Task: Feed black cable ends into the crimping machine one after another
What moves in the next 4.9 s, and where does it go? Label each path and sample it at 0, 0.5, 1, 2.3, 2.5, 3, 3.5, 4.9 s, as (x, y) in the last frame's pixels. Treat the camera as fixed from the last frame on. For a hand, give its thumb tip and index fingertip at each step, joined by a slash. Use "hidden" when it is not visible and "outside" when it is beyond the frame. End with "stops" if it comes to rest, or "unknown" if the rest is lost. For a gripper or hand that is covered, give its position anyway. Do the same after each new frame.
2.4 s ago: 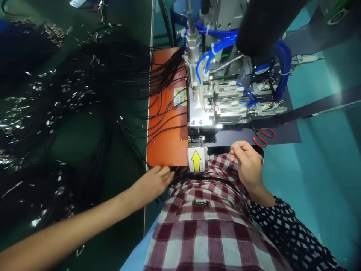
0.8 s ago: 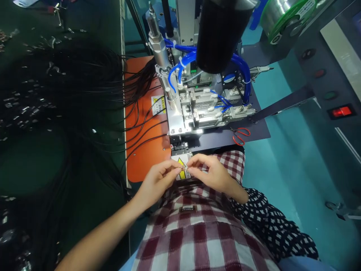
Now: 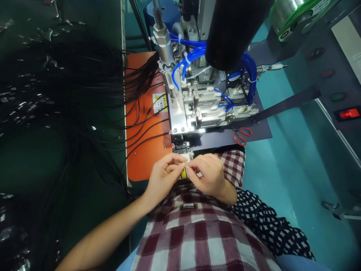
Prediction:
right hand: (188, 167)/(188, 170) (195, 156)/(192, 157) (189, 160)/(191, 162) (195, 164)/(193, 162) (193, 163)/(190, 162) (192, 159)/(186, 158) (197, 165)/(190, 161) (188, 168)/(189, 173)

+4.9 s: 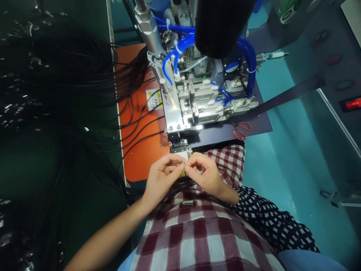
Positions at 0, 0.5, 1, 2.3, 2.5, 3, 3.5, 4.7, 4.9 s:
right hand: (186, 166)/(187, 171) (186, 166)/(186, 172) (185, 166)/(185, 170) (184, 165)/(185, 165) (186, 163)/(187, 166) (186, 164)/(187, 165) (185, 164)/(186, 164) (188, 163)/(188, 168) (188, 164)/(189, 169)

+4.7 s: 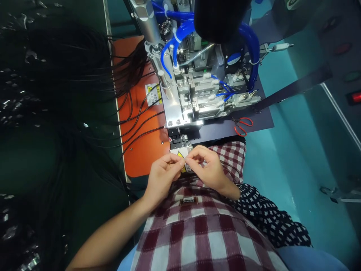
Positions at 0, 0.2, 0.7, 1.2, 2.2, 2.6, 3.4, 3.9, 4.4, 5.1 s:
black cable with stripped wire ends: (184, 160) (185, 160) (188, 163) (188, 168) (182, 139) stops
left hand: (185, 160)/(182, 165) (185, 159)/(182, 164) (188, 165)/(184, 165) (187, 172)/(182, 171) (166, 145)/(179, 139) stops
right hand: (188, 158)/(188, 164) (188, 159)/(190, 164) (189, 160)/(192, 166) (197, 160)/(199, 165) (188, 134)/(190, 138) stops

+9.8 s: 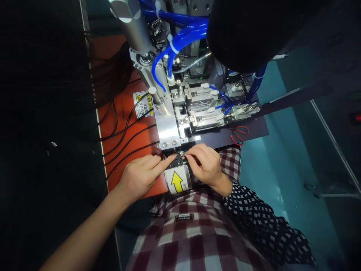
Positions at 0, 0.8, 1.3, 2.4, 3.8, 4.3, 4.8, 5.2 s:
right hand: (189, 155)/(186, 156) (192, 156)/(188, 154) (188, 155)/(187, 156) (189, 153)/(187, 156) (188, 151)/(187, 155) (188, 152)/(187, 155) (189, 149)/(186, 149) (181, 150)/(181, 152)

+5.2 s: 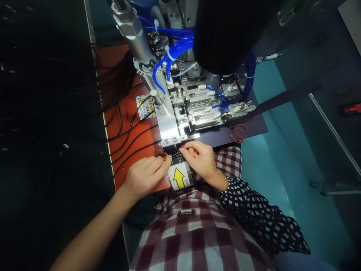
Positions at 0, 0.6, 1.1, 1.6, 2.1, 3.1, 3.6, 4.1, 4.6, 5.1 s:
black cable with stripped wire ends: (174, 154) (174, 154) (173, 154) (173, 154) (173, 153) (172, 154) (174, 154) (178, 152) (163, 158) (160, 156)
left hand: (162, 164)/(172, 159) (163, 161)/(170, 156) (162, 161)/(170, 156) (163, 161)/(170, 156) (163, 160)/(169, 155) (162, 160)/(168, 156) (164, 165)/(172, 156) (175, 163)/(182, 152) (160, 175)/(158, 157) (157, 172)/(154, 155)
right hand: (182, 148)/(182, 150) (185, 147)/(185, 149) (184, 148)/(183, 151) (187, 148)/(186, 153) (186, 155)/(186, 157) (184, 149)/(187, 152) stops

